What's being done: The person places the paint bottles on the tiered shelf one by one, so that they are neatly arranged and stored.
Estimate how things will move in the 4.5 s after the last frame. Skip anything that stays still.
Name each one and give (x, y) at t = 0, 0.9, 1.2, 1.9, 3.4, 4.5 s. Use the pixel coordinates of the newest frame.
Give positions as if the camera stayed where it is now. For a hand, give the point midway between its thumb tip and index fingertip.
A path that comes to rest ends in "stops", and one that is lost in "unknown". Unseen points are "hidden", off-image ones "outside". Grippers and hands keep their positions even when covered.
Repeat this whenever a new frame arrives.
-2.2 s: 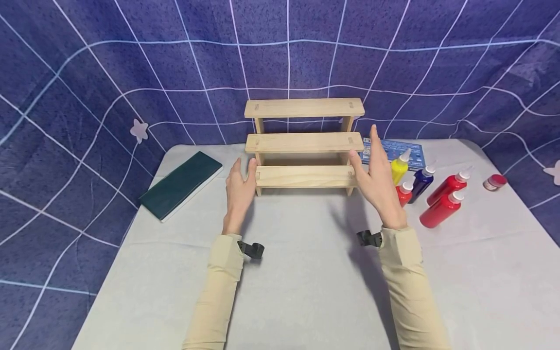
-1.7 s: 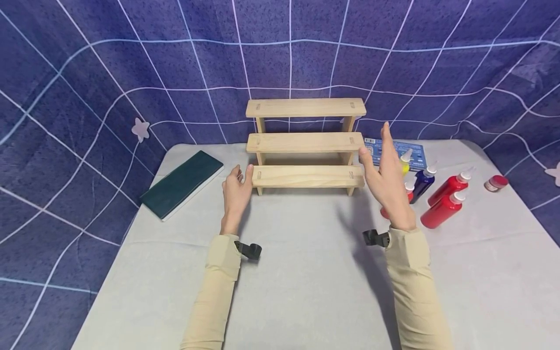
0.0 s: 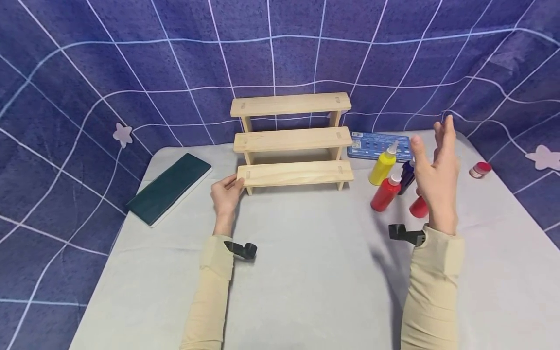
red paint bottle: (421, 206) (421, 206) (421, 206) (435, 200) (447, 166) (379, 137)
right hand: (427, 126) (450, 159) (438, 175) (418, 197) (430, 165) (365, 136)

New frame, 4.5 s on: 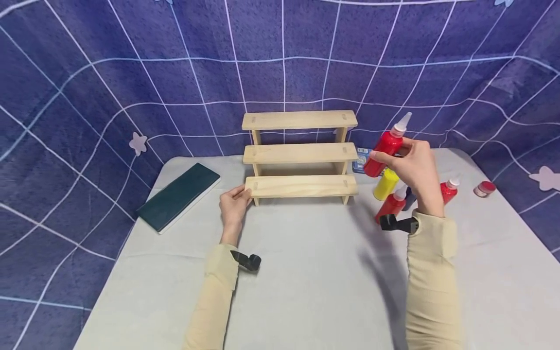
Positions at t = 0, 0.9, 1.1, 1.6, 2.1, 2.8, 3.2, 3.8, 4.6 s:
red paint bottle: (385, 151) (344, 137) (340, 136) stops
right hand: (371, 150) (333, 137) (328, 136) (325, 135) (335, 125) (390, 118) (437, 130) (460, 151) (433, 188)

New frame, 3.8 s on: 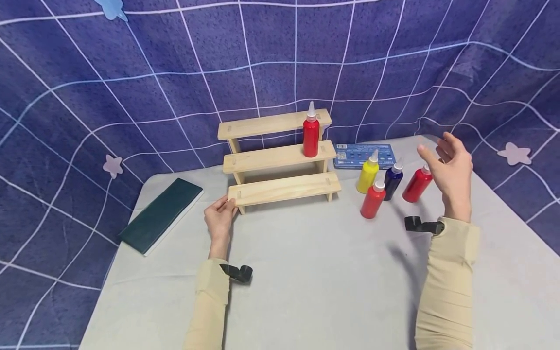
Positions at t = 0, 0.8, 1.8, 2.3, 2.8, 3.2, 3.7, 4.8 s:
red paint bottle: (417, 184) (419, 183) (428, 177) (427, 163) (412, 152) (390, 147) (350, 150) (289, 150)
right hand: (426, 139) (408, 177) (416, 171) (415, 156) (401, 146) (379, 141) (337, 144) (278, 146)

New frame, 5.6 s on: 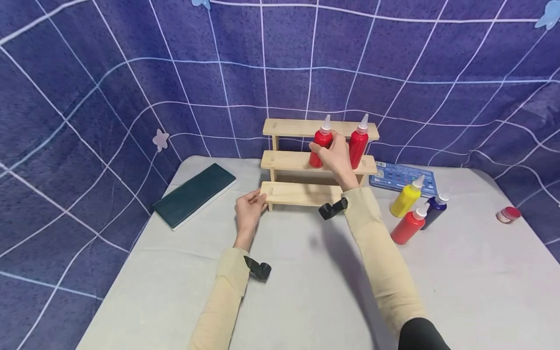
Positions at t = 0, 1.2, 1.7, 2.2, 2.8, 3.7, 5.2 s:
dark blue paint bottle: (434, 211) (434, 211) (434, 211) (434, 211) (434, 211) (435, 208) (451, 191)
right hand: (309, 140) (314, 129) (339, 123) (391, 129) (452, 155) (427, 194) (440, 188)

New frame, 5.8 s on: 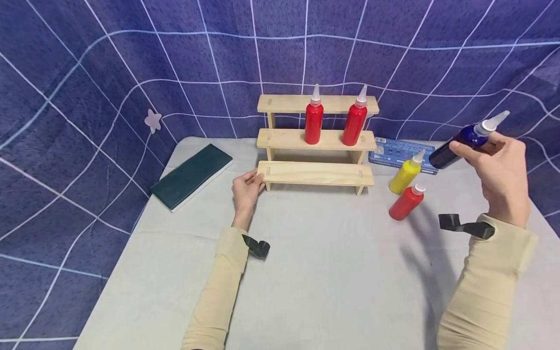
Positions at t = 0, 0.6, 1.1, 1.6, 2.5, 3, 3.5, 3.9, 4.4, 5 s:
dark blue paint bottle: (458, 146) (430, 143) (398, 150) (371, 159) (353, 161) stops
right hand: (448, 143) (419, 138) (388, 146) (362, 155) (344, 159) (344, 156) (371, 143) (400, 144) (413, 166) (406, 191)

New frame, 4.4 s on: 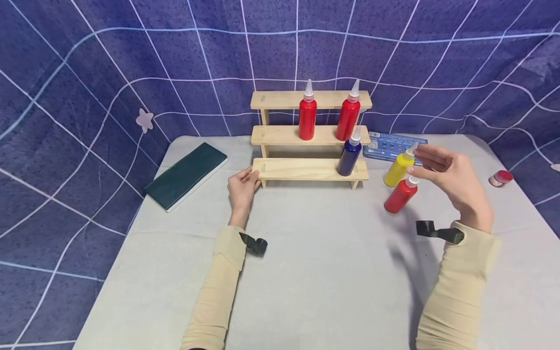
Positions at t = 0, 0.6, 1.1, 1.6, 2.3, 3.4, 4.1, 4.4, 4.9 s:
orange-red paint bottle: (400, 195) (399, 195) (400, 195) (398, 193) (381, 180) (332, 168) (316, 158) stops
right hand: (406, 160) (400, 184) (392, 200) (387, 195) (369, 180) (324, 170) (307, 161) (305, 158) (306, 153)

